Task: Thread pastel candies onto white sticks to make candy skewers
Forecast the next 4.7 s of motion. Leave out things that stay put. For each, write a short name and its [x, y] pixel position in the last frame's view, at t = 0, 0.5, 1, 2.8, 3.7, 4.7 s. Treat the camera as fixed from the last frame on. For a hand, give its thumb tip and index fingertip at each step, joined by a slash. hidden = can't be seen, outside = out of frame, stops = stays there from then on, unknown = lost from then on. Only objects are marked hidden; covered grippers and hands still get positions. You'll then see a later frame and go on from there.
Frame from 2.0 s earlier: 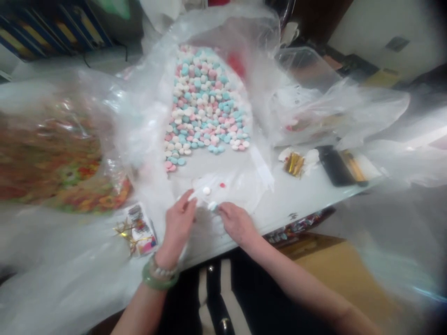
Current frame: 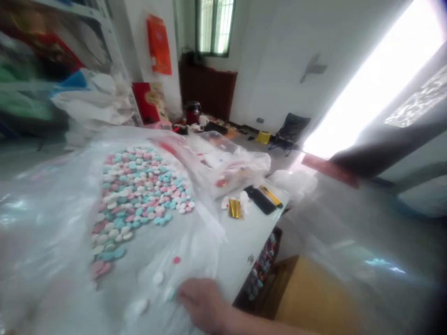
candy skewer stick: [171, 293] [170, 295] [169, 299] hidden [177, 264] [180, 275]
handful of colorful gummy candies: hidden hidden hidden hidden [135, 266] [127, 276]
right hand: [181, 299]/[177, 301] [182, 300]/[179, 305] [180, 302]/[179, 311] [150, 266]/[144, 266] [187, 268]/[185, 271] [189, 283]/[185, 287]

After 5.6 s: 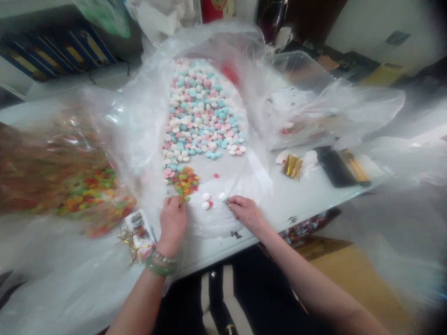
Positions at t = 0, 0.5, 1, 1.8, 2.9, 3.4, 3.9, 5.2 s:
candy skewer stick: [223, 196] [223, 196] [223, 197] [208, 211] [217, 209] [227, 202] [227, 202] [216, 210]
white round candy: [205, 205] [205, 205] [205, 205] [205, 205] [205, 205] [205, 205] [205, 205] [190, 204]
left hand: [185, 202]/[186, 199] [182, 200]/[185, 199] [188, 201]/[189, 201] [196, 203]/[195, 206] [197, 205]/[198, 207] [201, 206]/[201, 208] [190, 201]/[195, 198] [191, 206]/[190, 197]
right hand: [231, 205]/[227, 207] [230, 205]/[227, 207] [230, 205]/[226, 206] [218, 218]/[211, 221] [222, 216]/[219, 220] [232, 209]/[231, 213] [232, 209]/[231, 214] [224, 217]/[220, 221]

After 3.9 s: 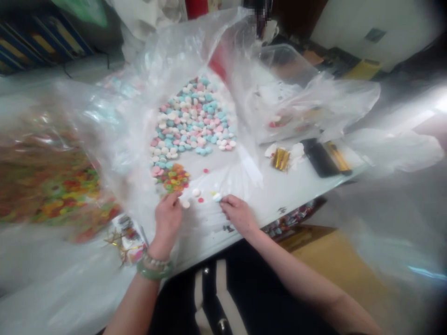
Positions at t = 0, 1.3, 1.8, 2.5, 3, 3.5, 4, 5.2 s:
candy skewer stick: [217, 197] [207, 206] [201, 215] [206, 216] [196, 211] [214, 202] [218, 197] [221, 194]
white round candy: [186, 204] [177, 200] [175, 207] [188, 209] [187, 209] [202, 201] [213, 191] [212, 188]
left hand: [180, 198]/[186, 195] [181, 203]/[180, 195] [182, 203]/[182, 200] [192, 207]/[196, 202] [191, 204]/[195, 200] [192, 201]/[195, 196] [197, 195]/[199, 198] [183, 203]/[183, 209]
right hand: [223, 204]/[222, 209] [215, 212]/[211, 216] [209, 220]/[204, 222] [212, 220]/[209, 222] [199, 214]/[196, 218] [221, 208]/[219, 213] [225, 205]/[224, 209] [227, 204]/[225, 205]

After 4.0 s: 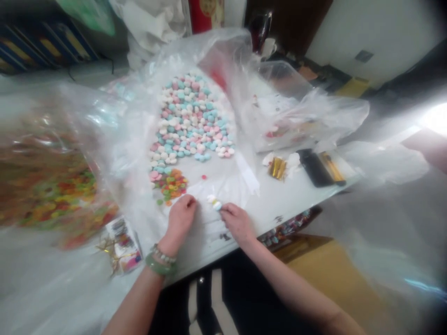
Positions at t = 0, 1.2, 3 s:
left hand: [194, 201]/[196, 204] [180, 209]/[180, 215] [220, 201]/[216, 198]
right hand: [223, 212]/[221, 216] [224, 211]/[222, 213] [311, 118]/[306, 119]

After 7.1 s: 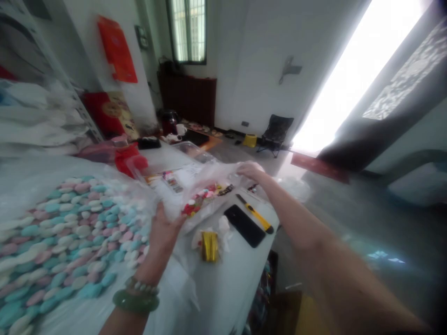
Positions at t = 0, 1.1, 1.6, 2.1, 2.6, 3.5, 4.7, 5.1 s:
clear plastic bag of candy skewers: hidden [207, 196] [207, 195] [206, 196] [209, 196] [213, 203] stops

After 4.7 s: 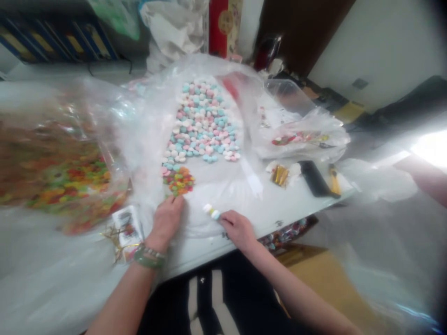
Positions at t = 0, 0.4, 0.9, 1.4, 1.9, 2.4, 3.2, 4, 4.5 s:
candy skewer stick: [213, 212] [206, 217] [208, 221] [206, 220] [203, 220] [198, 220] [229, 193] stops
white round candy: [208, 208] [200, 213] [201, 217] [201, 215] [198, 217] [197, 216] [228, 189] stops
red gummy candy: hidden hidden [194, 217] [196, 212] hidden hidden [226, 185] [225, 185] [223, 184]
left hand: [181, 204]/[181, 207] [195, 204]/[192, 211] [199, 209]/[195, 216] [197, 207]/[200, 210] [196, 207]/[198, 211] [200, 209]/[200, 213] [216, 174]/[218, 180] [190, 204]/[193, 204] [199, 190]/[200, 191]
right hand: [222, 220]/[219, 224] [216, 225]/[211, 229] [216, 227]/[213, 232] [216, 228]/[213, 233] [213, 229]/[208, 232] [201, 227]/[202, 233] [231, 204]/[230, 209] stops

